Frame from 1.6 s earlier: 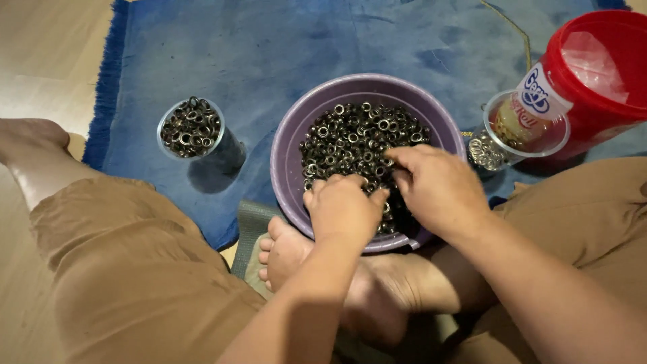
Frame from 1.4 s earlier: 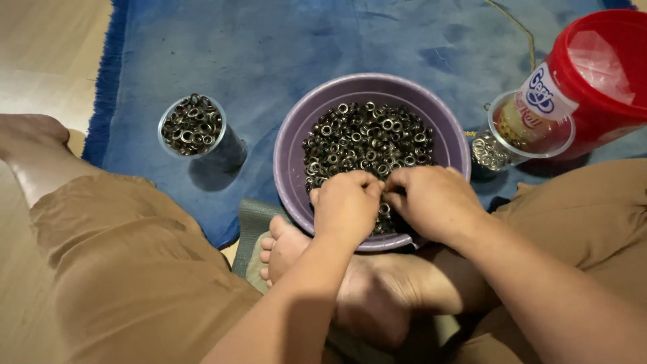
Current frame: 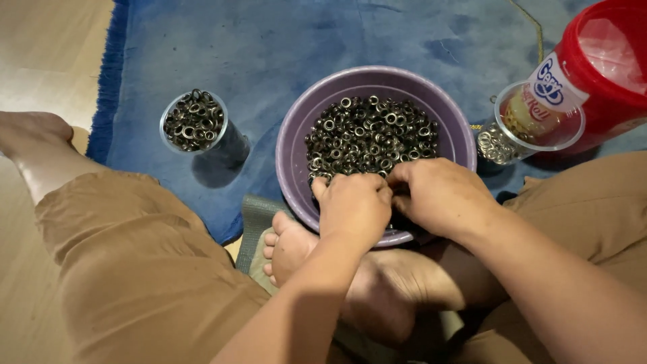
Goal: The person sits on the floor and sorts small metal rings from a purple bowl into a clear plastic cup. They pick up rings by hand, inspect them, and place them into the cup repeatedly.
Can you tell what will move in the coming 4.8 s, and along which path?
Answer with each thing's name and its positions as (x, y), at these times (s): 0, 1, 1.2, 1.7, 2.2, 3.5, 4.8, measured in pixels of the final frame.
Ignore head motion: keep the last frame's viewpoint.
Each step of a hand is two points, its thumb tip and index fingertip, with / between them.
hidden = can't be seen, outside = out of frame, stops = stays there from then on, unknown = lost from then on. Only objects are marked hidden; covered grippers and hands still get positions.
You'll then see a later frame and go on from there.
left hand: (383, 191)/(386, 194) (375, 166)/(373, 162) (372, 165)/(372, 159) (383, 175)/(380, 156) (376, 168)/(374, 155) (365, 155)/(369, 159) (377, 186)/(379, 160)
right hand: (399, 198)/(390, 191) (390, 178)/(378, 174) (387, 170)/(377, 160) (380, 155)/(381, 154) (377, 156)/(383, 148) (375, 163)/(366, 145) (370, 175)/(376, 166)

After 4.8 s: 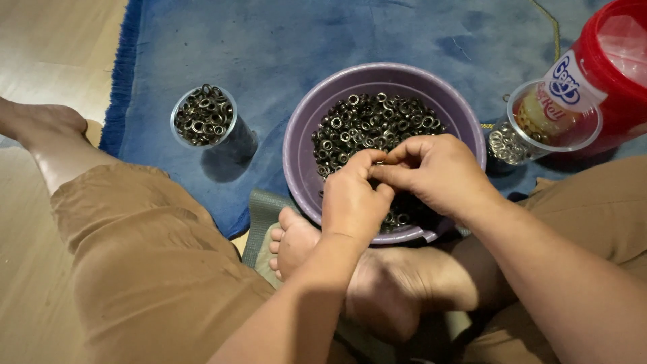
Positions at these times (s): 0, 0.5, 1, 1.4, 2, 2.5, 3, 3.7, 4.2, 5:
small metal ring: hidden hidden (381, 154) (387, 153) (385, 158) (395, 154) hidden hidden hidden hidden
left hand: (383, 184)/(386, 158) (376, 178)/(361, 177) (377, 155)/(385, 154) (379, 150)/(377, 152) (381, 164)/(389, 160) (376, 164)/(386, 154) (379, 165)/(383, 154) (378, 179)/(359, 168) (382, 160)/(393, 157) (389, 160)/(378, 161)
right hand: (376, 173)/(383, 165) (401, 162)/(393, 148) (388, 162)/(379, 151) (397, 149)/(394, 148) (389, 159)/(381, 151) (404, 153)/(396, 145) (507, 93)/(495, 82) (394, 183)/(393, 172) (386, 169)/(380, 157) (402, 151)/(397, 139)

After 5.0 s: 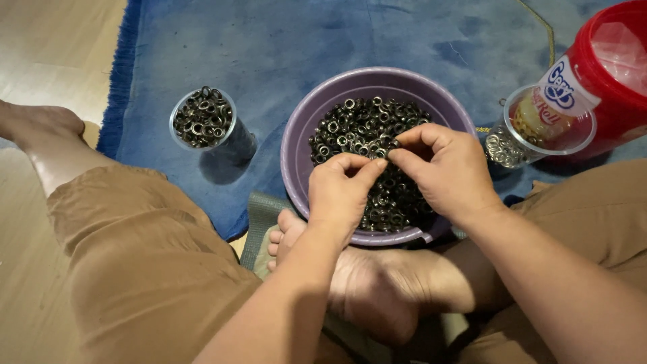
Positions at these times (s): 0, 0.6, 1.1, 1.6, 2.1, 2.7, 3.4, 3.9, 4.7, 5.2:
small metal ring: (383, 154) (380, 168) (385, 158) hidden hidden hidden hidden hidden hidden hidden
small metal ring: hidden hidden hidden hidden (382, 164) (378, 156) (383, 165) (379, 166) (523, 87) hidden
left hand: (386, 161)/(376, 161) (377, 170)/(385, 165) (375, 165)/(372, 157) (363, 174)/(366, 162) (383, 160)/(383, 166) (374, 167)/(373, 156) (382, 180)/(387, 178) (376, 165)/(381, 157) (376, 168)/(381, 164) (384, 183)/(363, 161)
right hand: (399, 152)/(394, 140) (383, 177)/(375, 160) (398, 163)/(389, 148) (376, 221)/(377, 200) (381, 170)/(377, 161) (389, 159)/(381, 147) (389, 168)/(382, 159) (384, 170)/(378, 161) (528, 93)/(528, 81) (500, 87)/(505, 82)

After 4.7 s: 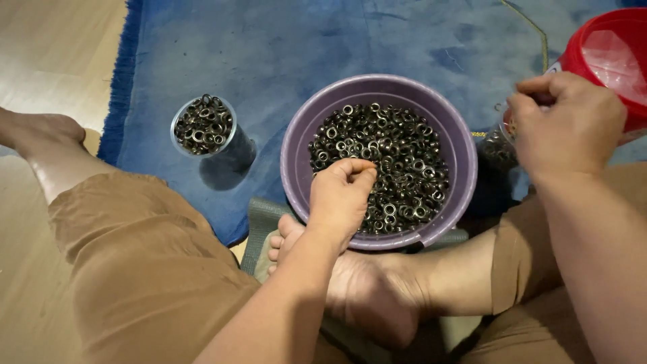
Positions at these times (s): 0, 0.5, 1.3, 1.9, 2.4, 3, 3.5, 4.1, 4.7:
small metal ring: hidden hidden (381, 164) (384, 156) (510, 97) hidden hidden hidden hidden
small metal ring: hidden hidden hidden hidden hidden (385, 165) (517, 102) hidden hidden
left hand: (373, 172)/(377, 168) (381, 187)/(361, 165) (379, 160)/(379, 161) (374, 156)/(376, 165) (381, 162)/(380, 171) (379, 159)/(383, 182) (382, 194)/(383, 192) (374, 189)/(362, 175) (373, 174)/(369, 162)
right hand: (521, 97)/(520, 85) (493, 91)/(497, 87) (382, 168)/(377, 163) (396, 152)/(387, 149) (514, 103)/(509, 92) (389, 170)/(388, 167) (522, 106)/(522, 95) (414, 175)/(404, 163) (395, 174)/(386, 160)

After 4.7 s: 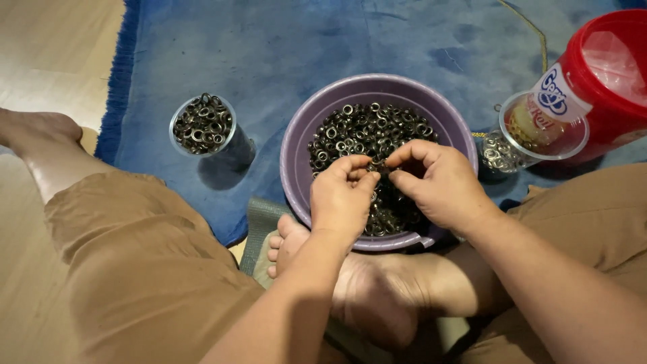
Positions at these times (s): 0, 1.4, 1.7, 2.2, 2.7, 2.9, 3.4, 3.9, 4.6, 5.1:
small metal ring: (380, 168) (381, 165) (382, 163) (484, 97) hidden hidden hidden hidden hidden hidden
left hand: (373, 175)/(369, 162) (377, 172)/(381, 165) (368, 162)/(372, 161) (380, 173)/(376, 176) (377, 173)/(374, 160) (381, 176)/(384, 171) (389, 196)/(393, 182) (398, 194)/(392, 190) (375, 167)/(370, 162) (356, 160)/(330, 133)
right hand: (395, 175)/(386, 161) (388, 173)/(380, 160) (395, 166)/(388, 152) (489, 98)/(485, 85) (517, 97)/(518, 89) (444, 120)/(440, 120) (382, 192)/(375, 183) (385, 189)/(379, 181) (402, 167)/(395, 153) (405, 169)/(392, 158)

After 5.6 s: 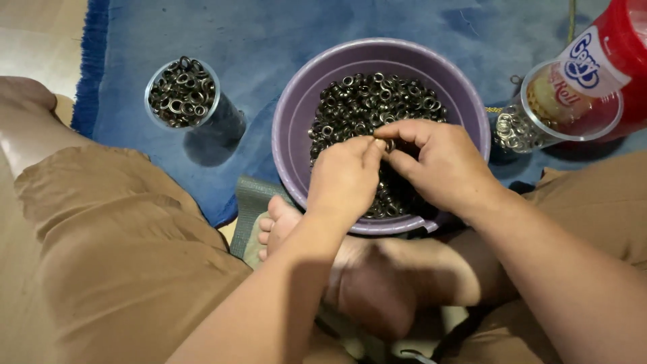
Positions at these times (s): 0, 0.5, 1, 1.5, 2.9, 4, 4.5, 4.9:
small metal ring: (387, 144) (386, 136) (389, 121) (374, 138) hidden hidden hidden hidden
left hand: (378, 144)/(381, 146) (374, 132)/(378, 130) (377, 144)/(376, 127) (378, 133)/(375, 131) (374, 167)/(372, 156) (373, 137)/(381, 137) (378, 161)/(379, 161) (381, 175)/(384, 174)
right hand: (388, 153)/(375, 134) (382, 146)/(377, 129) (380, 131)/(386, 118) (375, 150)/(370, 135) (398, 169)/(392, 158) (381, 145)/(376, 134) (391, 184)/(388, 166) (396, 143)/(395, 141)

